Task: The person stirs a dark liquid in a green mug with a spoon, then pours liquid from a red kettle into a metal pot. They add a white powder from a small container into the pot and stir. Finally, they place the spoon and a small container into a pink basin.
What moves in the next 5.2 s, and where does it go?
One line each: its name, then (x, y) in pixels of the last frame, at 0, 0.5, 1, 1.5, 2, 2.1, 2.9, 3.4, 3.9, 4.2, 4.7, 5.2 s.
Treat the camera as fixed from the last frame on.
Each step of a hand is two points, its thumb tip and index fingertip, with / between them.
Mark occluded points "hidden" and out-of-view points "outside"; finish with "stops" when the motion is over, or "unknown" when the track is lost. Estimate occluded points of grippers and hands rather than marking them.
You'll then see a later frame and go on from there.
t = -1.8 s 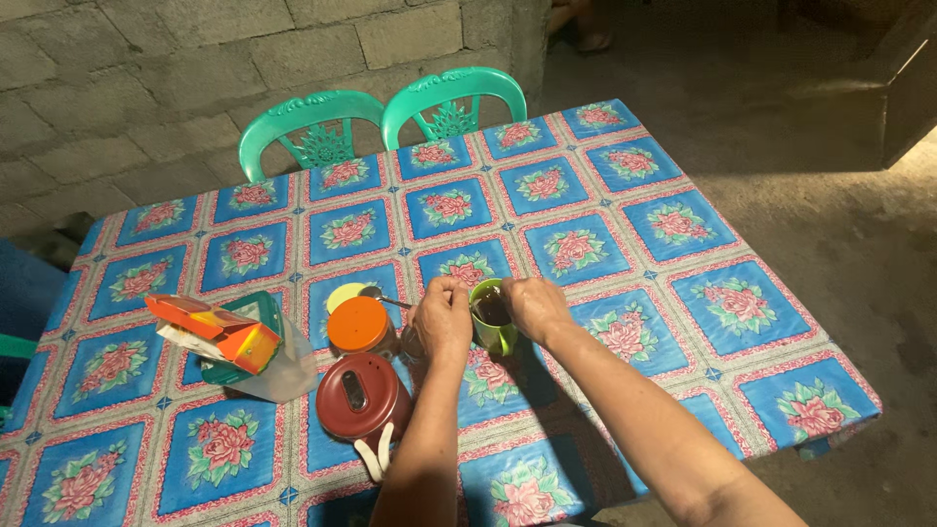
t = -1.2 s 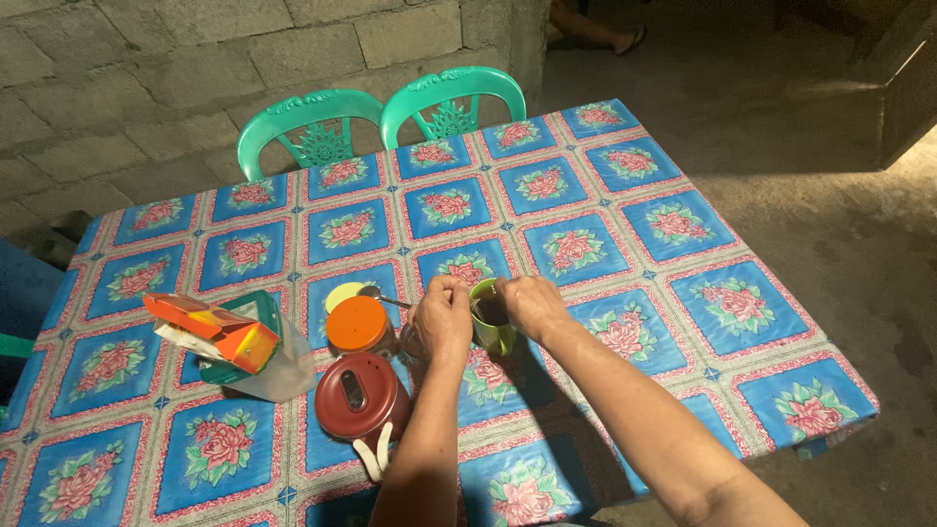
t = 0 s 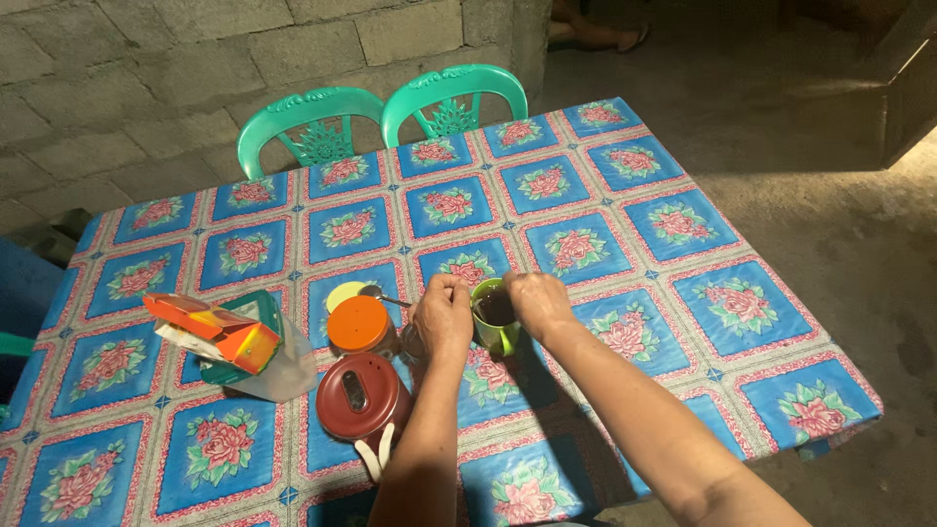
large metal spoon: (501, 290) (500, 288) (500, 288) (509, 277) (515, 269) (513, 265) (523, 292) (523, 303) (532, 309) (533, 308) (522, 315) (522, 315)
tea bag with string and yellow tag: hidden hidden hidden hidden hidden hidden hidden (466, 299) (488, 301) (502, 299) (512, 302) (499, 289)
left hand: (463, 283)/(459, 284) (466, 282)/(460, 284) (464, 281)/(460, 286) (465, 280)/(460, 287) (464, 281)/(459, 286) (465, 280)/(460, 285) (455, 278)/(451, 282) (456, 268)/(452, 273) (476, 266)/(472, 269) (486, 266)/(480, 269) (504, 266)/(498, 270) (490, 255)/(483, 258)
right hand: (521, 292)/(513, 286) (520, 292)/(513, 286) (507, 289)/(513, 289) (523, 269)/(525, 265) (548, 258)/(550, 253) (554, 258)/(555, 256) (555, 296)/(553, 295) (558, 314)/(561, 306) (559, 324)/(562, 316) (563, 325)/(579, 307) (529, 274)/(526, 271) (506, 280)/(509, 271)

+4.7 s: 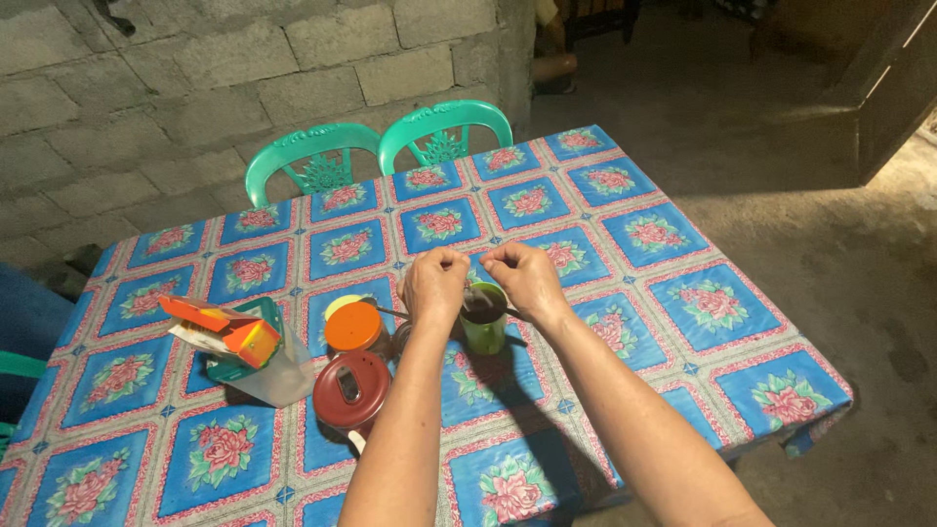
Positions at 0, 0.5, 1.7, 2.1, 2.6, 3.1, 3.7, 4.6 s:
tea bag with string and yellow tag: (473, 290) (461, 279) (361, 257) (348, 268) (324, 280) hidden hidden hidden
left hand: (465, 257)/(460, 262) (453, 247)/(447, 252) (328, 255)/(327, 259) (298, 287)/(299, 279) (288, 296)/(286, 281) (308, 300)/(306, 285) (305, 358)/(289, 346) (355, 435)/(364, 445)
right hand: (487, 263)/(485, 261) (466, 268)/(470, 262) (368, 243)/(371, 249) (358, 258)/(361, 265) (335, 267)/(342, 275) (373, 294)/(381, 287) (406, 351)/(405, 343) (401, 407)/(401, 397)

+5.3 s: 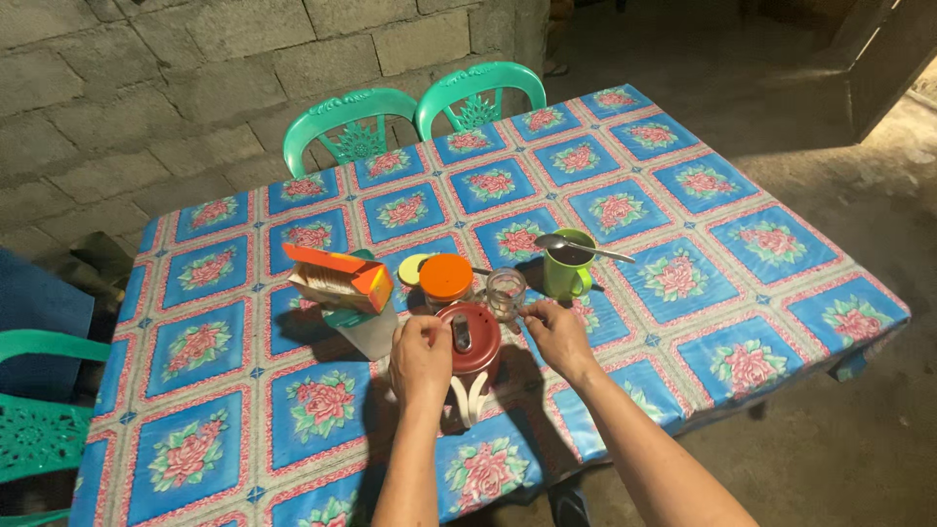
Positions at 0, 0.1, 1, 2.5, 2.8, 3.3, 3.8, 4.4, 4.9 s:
smaller metal spoon: (479, 269) (479, 269) (429, 251) (407, 223) (422, 205) (497, 210) (581, 214) (480, 228) (409, 337)
left hand: (445, 325)/(436, 324) (454, 312)/(444, 311) (411, 251)/(404, 250) (399, 267)/(393, 264) (410, 287)/(400, 283) (468, 285)/(454, 267) (504, 286)/(485, 271) (490, 266)/(487, 264) (434, 332)/(453, 336)
right hand: (529, 319)/(523, 312) (531, 301)/(527, 295) (450, 249)/(449, 249) (435, 224)/(429, 215) (447, 212)/(443, 213) (528, 193)/(528, 201) (578, 206)/(579, 212) (510, 273)/(510, 265) (475, 282)/(493, 271)

